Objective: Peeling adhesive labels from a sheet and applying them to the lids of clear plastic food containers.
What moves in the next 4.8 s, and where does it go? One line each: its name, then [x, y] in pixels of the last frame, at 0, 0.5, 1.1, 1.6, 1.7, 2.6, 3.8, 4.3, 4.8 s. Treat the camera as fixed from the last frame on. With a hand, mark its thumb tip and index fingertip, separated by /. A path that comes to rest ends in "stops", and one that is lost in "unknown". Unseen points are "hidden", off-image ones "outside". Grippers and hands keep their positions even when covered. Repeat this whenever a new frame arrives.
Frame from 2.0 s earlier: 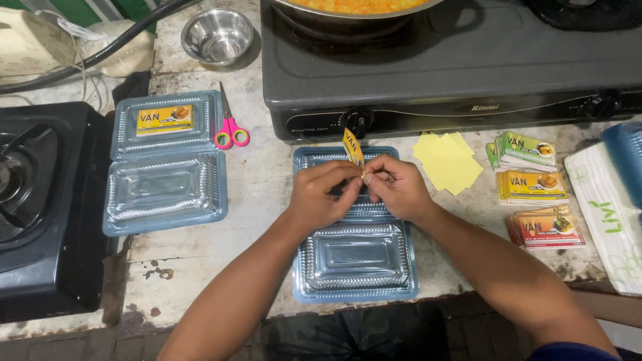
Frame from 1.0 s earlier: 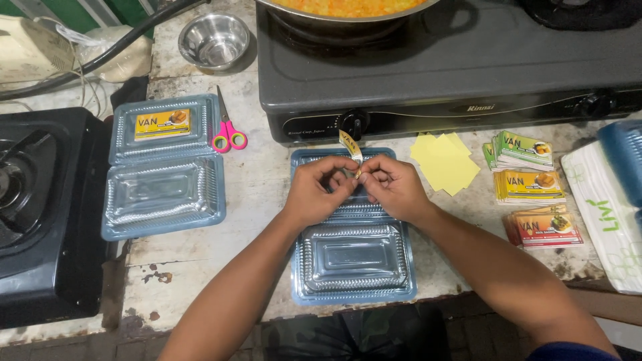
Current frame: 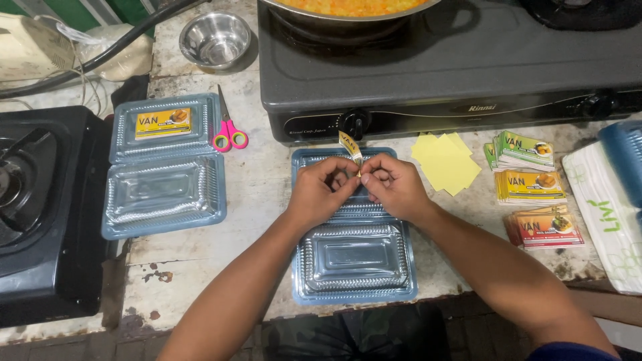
yellow VAN label sticker: [352, 148] [355, 149] [354, 148] [354, 147] [354, 148] [351, 149] [354, 180] [348, 168] [365, 160]
left hand: [358, 180]/[359, 172] [355, 175]/[364, 166] [362, 180]/[362, 171] [361, 176]/[365, 173] [360, 176]/[365, 173] [358, 180]/[357, 183] [339, 178]/[338, 182] [357, 185]/[365, 177] [342, 172]/[335, 157]
right hand: [364, 176]/[361, 173] [367, 173]/[366, 171] [365, 173]/[364, 171] [365, 172]/[364, 171] [365, 172]/[364, 172] [362, 176]/[362, 174] [412, 158]/[429, 152] [367, 187]/[370, 178] [387, 151]/[383, 152]

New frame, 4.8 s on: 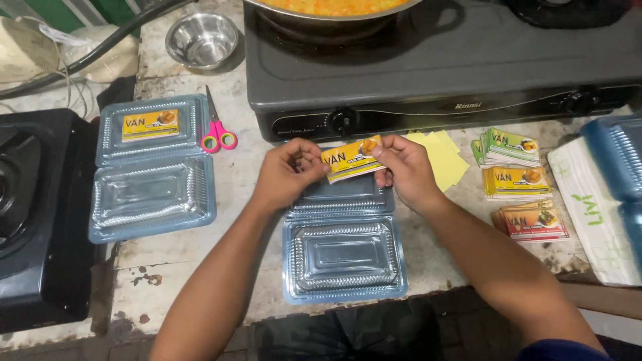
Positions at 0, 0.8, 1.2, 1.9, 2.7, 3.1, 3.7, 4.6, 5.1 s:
yellow VAN label sticker: [353, 158] [343, 165] [342, 170] [339, 175] stops
left hand: [330, 171]/[323, 156] [319, 174]/[309, 150] [315, 176]/[309, 156] [316, 186]/[306, 163] [319, 186]/[306, 163] [317, 186]/[306, 163] [319, 186]/[306, 163] [319, 187]/[311, 164] [316, 195]/[316, 175]
right hand: [375, 149]/[371, 150] [370, 165]/[371, 160] [363, 176]/[368, 156] [360, 183]/[367, 157] [361, 184]/[367, 157] [360, 184]/[366, 158] [358, 187]/[363, 157] [357, 183]/[367, 153] [359, 185]/[360, 160]

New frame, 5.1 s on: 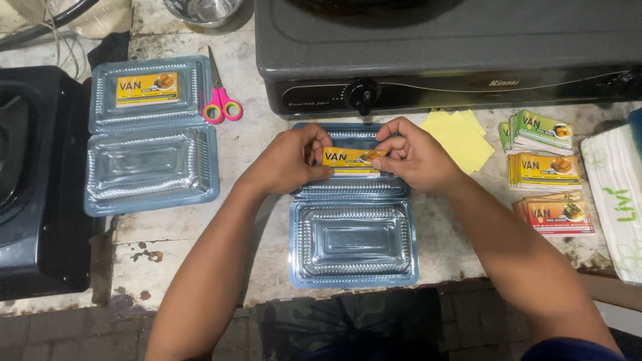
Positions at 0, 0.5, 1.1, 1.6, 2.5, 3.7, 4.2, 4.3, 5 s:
left hand: [327, 175]/[328, 153] [330, 172]/[324, 170] [332, 173]/[326, 172] [333, 171]/[328, 173] [336, 173]/[332, 176] [339, 172]/[337, 174] [337, 168]/[329, 167] [336, 171]/[328, 169] [329, 174]/[322, 167]

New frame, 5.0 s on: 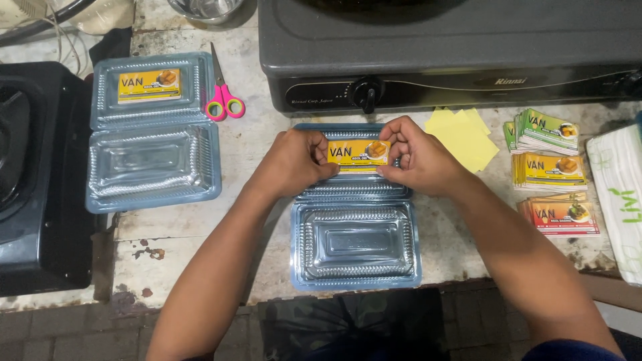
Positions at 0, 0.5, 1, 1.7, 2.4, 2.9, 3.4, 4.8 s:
left hand: [331, 171]/[325, 165] [334, 173]/[328, 150] [333, 172]/[329, 147] [333, 174]/[330, 147] [333, 173]/[330, 147] [334, 174]/[330, 149] [334, 172]/[330, 144] [346, 160]/[339, 154]
right hand: [384, 175]/[384, 142] [383, 176]/[384, 142] [382, 176]/[381, 141] [378, 178]/[379, 139] [378, 164]/[384, 130] [381, 166]/[385, 129] [374, 171]/[384, 132] [384, 164]/[389, 160]

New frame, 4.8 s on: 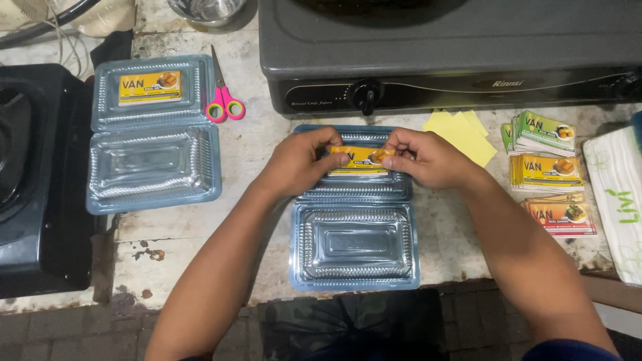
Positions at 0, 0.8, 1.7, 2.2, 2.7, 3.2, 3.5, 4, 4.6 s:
left hand: [345, 161]/[339, 156] [340, 169]/[341, 153] [339, 175]/[335, 151] [338, 175]/[336, 149] [337, 175]/[336, 147] [353, 180]/[336, 148] [349, 178]/[335, 148] [345, 177]/[337, 145] [336, 176]/[338, 145]
right hand: [383, 165]/[388, 161] [387, 164]/[388, 162] [382, 174]/[386, 158] [383, 174]/[386, 160] [381, 176]/[387, 161] [367, 179]/[386, 162] [374, 180]/[387, 162] [375, 176]/[386, 162] [382, 181]/[392, 159]

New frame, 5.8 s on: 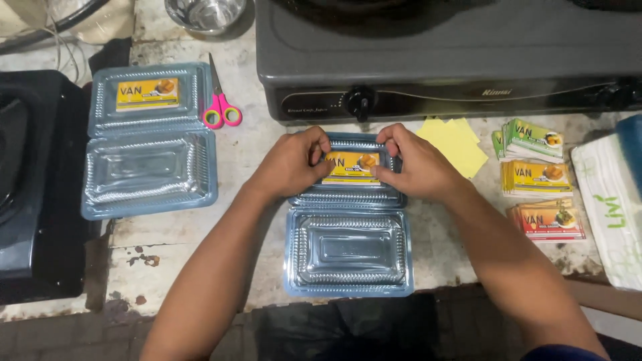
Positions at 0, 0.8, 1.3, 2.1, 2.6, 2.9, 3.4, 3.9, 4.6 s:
left hand: [332, 170]/[325, 155] [337, 166]/[330, 161] [329, 158]/[335, 146] [334, 166]/[334, 142] [336, 162]/[324, 132] [339, 160]/[322, 131] [337, 161]/[323, 128] [332, 171]/[334, 135] [339, 165]/[326, 132]
right hand: [375, 178]/[382, 145] [374, 163]/[377, 149] [376, 164]/[378, 154] [374, 183]/[374, 151] [369, 178]/[374, 152] [365, 176]/[373, 152] [365, 170]/[367, 154] [369, 160]/[373, 158] [366, 158]/[369, 157]

